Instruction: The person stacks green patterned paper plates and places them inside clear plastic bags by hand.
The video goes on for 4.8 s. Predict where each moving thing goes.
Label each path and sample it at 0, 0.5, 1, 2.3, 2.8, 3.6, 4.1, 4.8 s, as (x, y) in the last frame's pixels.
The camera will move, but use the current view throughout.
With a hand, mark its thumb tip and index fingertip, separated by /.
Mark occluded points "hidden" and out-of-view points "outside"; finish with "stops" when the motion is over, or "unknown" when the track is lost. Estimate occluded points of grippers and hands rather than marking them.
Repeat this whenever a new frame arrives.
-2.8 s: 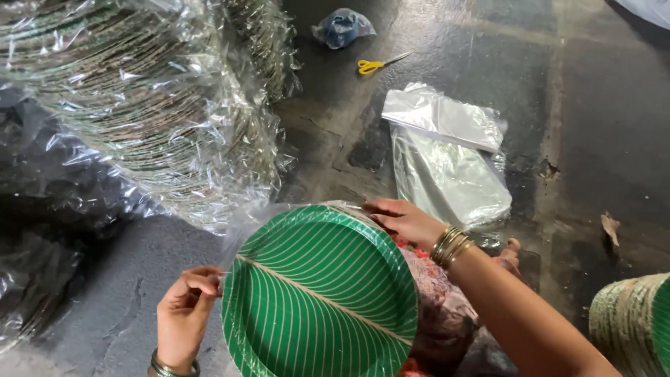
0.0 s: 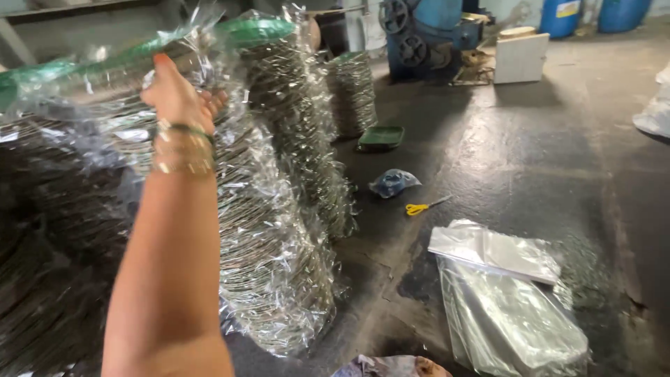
left hand: (160, 55)/(164, 82) (464, 364)/(469, 338) outside outside outside outside outside outside/(435, 362)

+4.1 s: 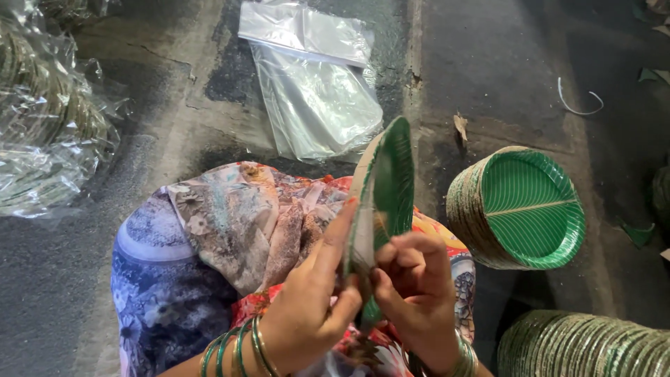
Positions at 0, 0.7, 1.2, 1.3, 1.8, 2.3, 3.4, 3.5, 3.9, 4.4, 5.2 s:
bunch of green leaf-pattern paper plates: (372, 215) (320, 210) (319, 214) (317, 215) (315, 217) (315, 215) (324, 215) (331, 213) (329, 232) (398, 245) (425, 237)
bunch of green leaf-pattern paper plates: (392, 209) (495, 332) (495, 332) (495, 332) (495, 332) (495, 332) (495, 332) hidden hidden hidden hidden
bunch of green leaf-pattern paper plates: hidden (540, 198) (540, 198) (535, 199) (542, 194) (536, 196) (503, 168) (466, 167) (350, 227) (419, 247) (462, 240)
left hand: (355, 287)/(345, 201) (267, 211)/(265, 174) (265, 215)/(268, 175) (263, 214)/(265, 175) (262, 214)/(260, 173) (263, 213)/(260, 171) (266, 217)/(269, 166) (271, 220)/(278, 172) (274, 237)/(288, 168) (364, 285)/(404, 202) (407, 326)/(412, 225)
right hand: (375, 279)/(395, 240) (560, 314)/(559, 304) (488, 226)/(504, 210) (490, 225)/(503, 211) (525, 214)/(527, 199) (497, 219)/(500, 215) (507, 230)/(517, 213) (470, 261)/(482, 249) (394, 309)/(367, 277) (414, 242)/(430, 214) (454, 245)/(475, 250)

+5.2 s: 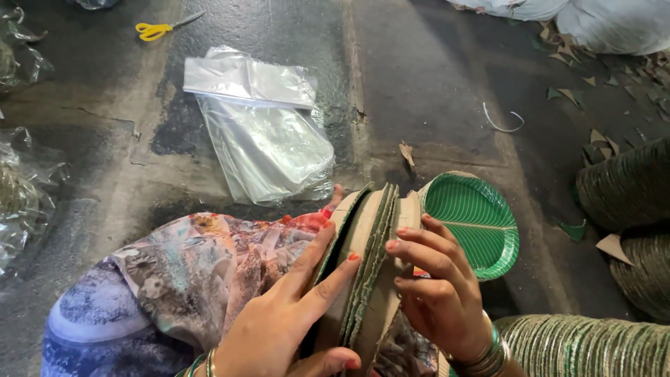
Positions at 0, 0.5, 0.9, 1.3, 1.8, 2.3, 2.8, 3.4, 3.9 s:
bunch of green leaf-pattern paper plates: (356, 272) (357, 274) (361, 276) (346, 275) (154, 311) (113, 341) (140, 273) stops
bunch of green leaf-pattern paper plates: (379, 272) (387, 274) (389, 276) (361, 275) (153, 313) (112, 341) (140, 273) stops
clear plastic bag: hidden hidden hidden hidden hidden hidden (271, 133) (288, 154) (312, 155)
left hand: (359, 360)/(352, 260) (356, 359)/(350, 259) (355, 363)/(352, 262) (326, 334)/(336, 267) (32, 369)/outside (237, 147)/(229, 123) (224, 136)/(222, 125) (289, 185)/(292, 154) (245, 151)/(250, 141)
right hand: (392, 272)/(407, 275) (392, 273)/(393, 260) (398, 269)/(403, 263) (346, 283)/(367, 257) outside outside (306, 200)/(316, 182) (302, 187)/(305, 184) (364, 157)/(362, 153)

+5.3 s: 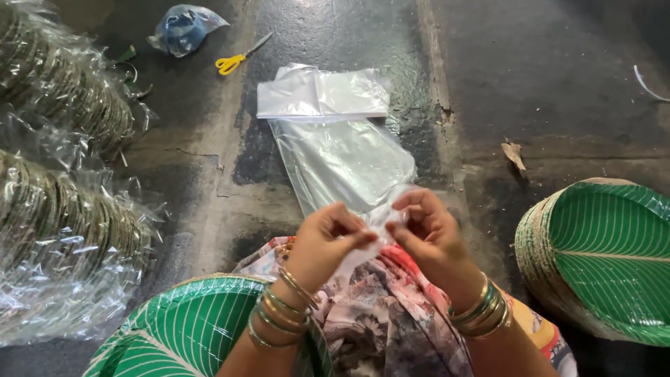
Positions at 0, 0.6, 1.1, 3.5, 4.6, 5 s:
clear plastic bag: (379, 225) (379, 216) (330, 204) hidden hidden hidden
left hand: (376, 244)/(359, 241) (350, 219)/(363, 207) (248, 191)/(249, 178) unknown
right hand: (387, 235)/(390, 213) (379, 227)/(383, 215) (410, 206)/(400, 184) unknown

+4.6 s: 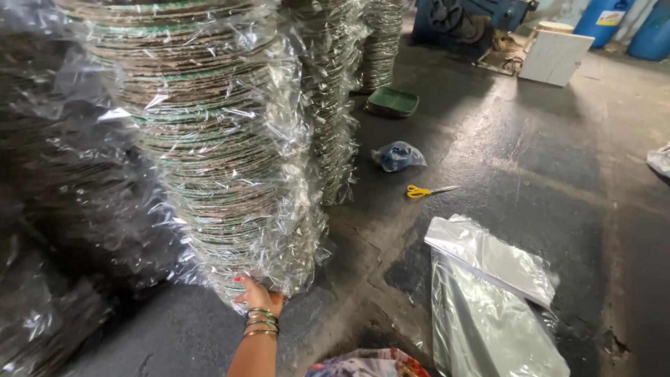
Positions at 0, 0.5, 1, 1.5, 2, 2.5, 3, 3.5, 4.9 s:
left hand: (235, 274)/(236, 299) (239, 260)/(245, 264) (311, 365)/(313, 357) outside outside outside outside outside outside

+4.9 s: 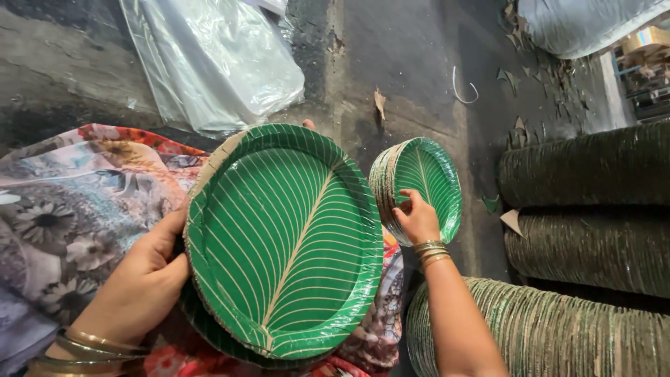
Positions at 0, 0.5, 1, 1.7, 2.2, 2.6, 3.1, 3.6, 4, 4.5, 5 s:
bunch of green leaf-pattern paper plates: (278, 257) (274, 256) (285, 250) (366, 292) (371, 300) (370, 303) (365, 289) (60, 297) outside outside outside
bunch of green leaf-pattern paper plates: (286, 241) (281, 240) (290, 245) (400, 305) (412, 314) (412, 316) (397, 298) (59, 300) outside outside outside
bunch of green leaf-pattern paper plates: (427, 188) (435, 177) (297, 238) (423, 310) (438, 320) (442, 322) (427, 298) (59, 301) outside outside outside
left hand: (203, 245)/(219, 208) (201, 244)/(215, 207) (190, 269)/(203, 207) (327, 366)/(379, 328) outside/(390, 355) outside/(384, 358) (327, 372)/(379, 349) outside (155, 129)/(140, 41) (88, 46)/(65, 15) (55, 30)/outside
right hand: (395, 210)/(402, 192) (434, 196)/(435, 182) (302, 370)/(289, 339) (415, 352)/(460, 361) (435, 366)/outside (433, 364)/(479, 372) (414, 357)/outside outside outside (226, 136)/(230, 127) (226, 151)/(230, 149)

